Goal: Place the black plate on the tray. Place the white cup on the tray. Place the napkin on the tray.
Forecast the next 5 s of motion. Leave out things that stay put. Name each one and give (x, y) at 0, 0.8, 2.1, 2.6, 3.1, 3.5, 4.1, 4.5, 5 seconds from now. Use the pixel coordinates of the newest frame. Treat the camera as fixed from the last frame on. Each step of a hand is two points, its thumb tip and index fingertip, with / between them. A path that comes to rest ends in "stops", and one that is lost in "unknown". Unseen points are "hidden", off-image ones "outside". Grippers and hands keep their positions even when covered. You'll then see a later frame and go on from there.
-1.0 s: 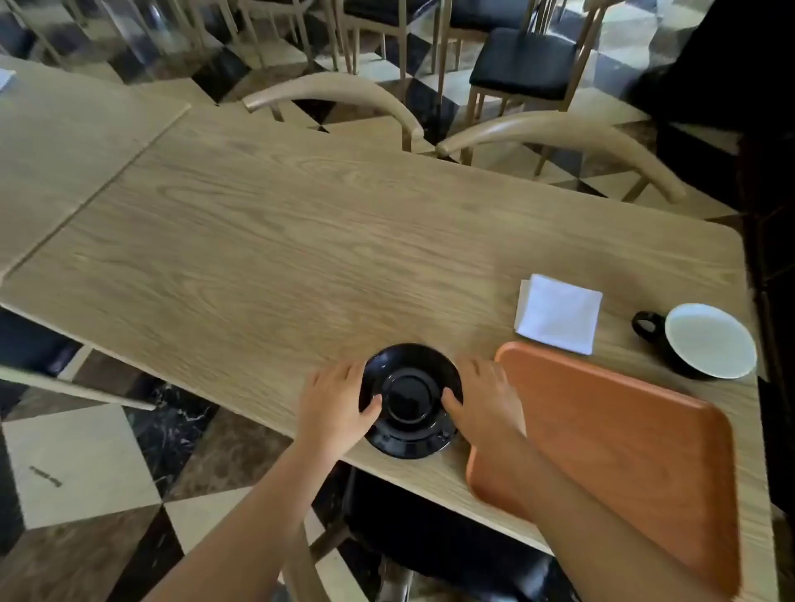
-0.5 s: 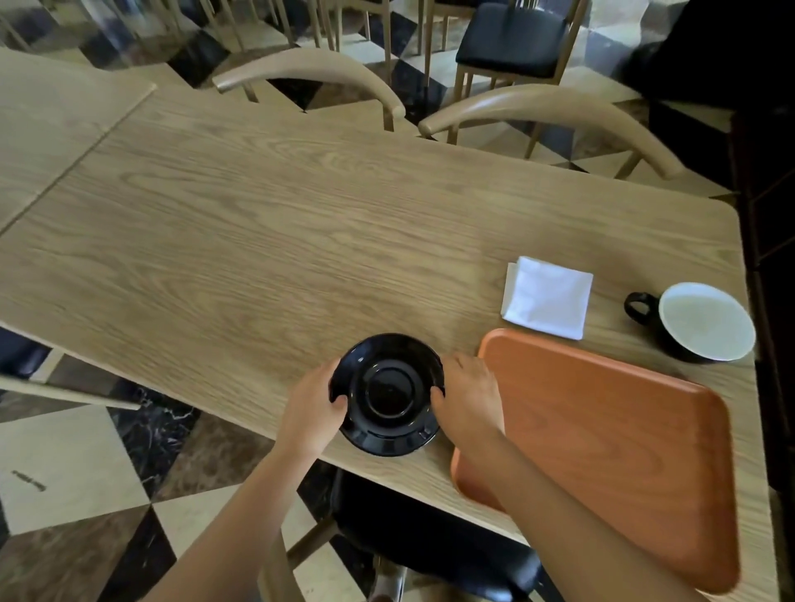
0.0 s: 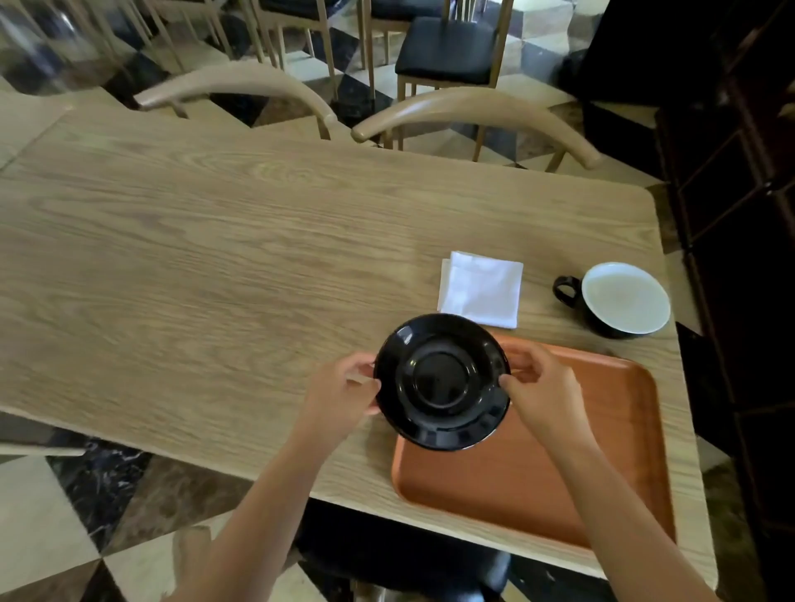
black saucer plate: (442, 381) (475, 384) stops
black cup with white interior: (622, 302) (622, 302) (622, 302) (639, 325) (625, 385) (624, 376) stops
left hand: (374, 382)/(388, 363) (412, 377)/(429, 360) (581, 332)/(598, 292) (609, 363)/(593, 329) (599, 424)/(587, 392) (597, 405)/(590, 375) (528, 345)/(531, 299) (459, 295)/(468, 270) (451, 286)/(449, 284)
right hand: (499, 375)/(492, 354) (529, 388)/(522, 361) (628, 362)/(638, 330) (655, 368)/(665, 358) (648, 431)/(649, 416) (653, 421)/(651, 401) (606, 340)/(606, 318) (500, 299)/(503, 263) (500, 302)/(501, 272)

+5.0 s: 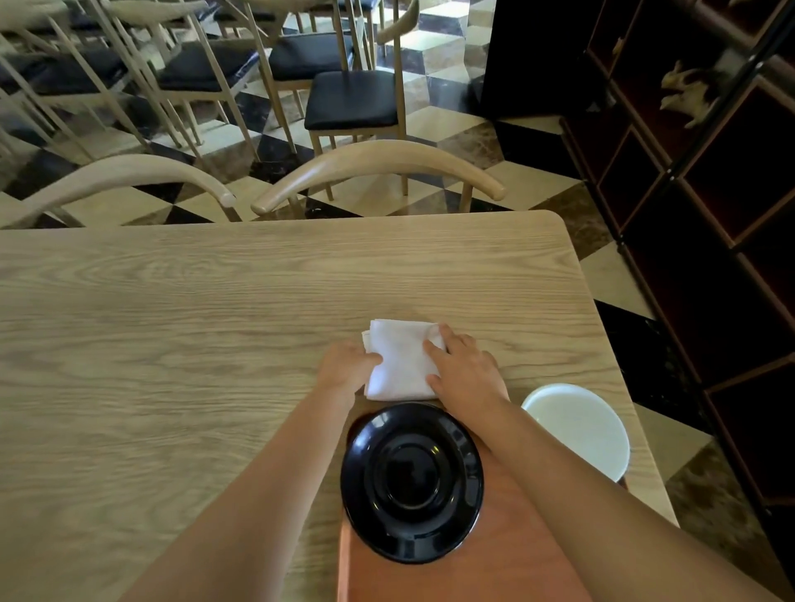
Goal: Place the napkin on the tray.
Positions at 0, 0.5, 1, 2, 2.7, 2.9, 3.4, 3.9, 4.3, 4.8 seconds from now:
black saucer plate: (411, 482) (411, 482) (411, 482) (411, 482) (411, 482) (412, 478) (416, 514) (416, 525) stops
black cup with white interior: (574, 434) (574, 434) (574, 434) (574, 434) (574, 434) (574, 434) (574, 434) (574, 434) (568, 437) (553, 443)
folded white napkin: (404, 360) (396, 353) (514, 527) (574, 584) (584, 596) stops
left hand: (375, 362)/(368, 364) (373, 355)/(381, 344) (449, 519)/(443, 502) outside/(538, 584) outside/(411, 541) outside/(394, 551) outside/(399, 587) outside/(425, 546) (535, 497)/(525, 453) (527, 495)/(508, 465)
right hand: (429, 370)/(425, 334) (424, 353)/(417, 323) (566, 520)/(565, 493) outside/(612, 568) (488, 591)/(471, 530) (476, 585)/(462, 532) outside/(467, 576) (518, 586)/(507, 531) (590, 494)/(593, 443) (579, 509)/(584, 463)

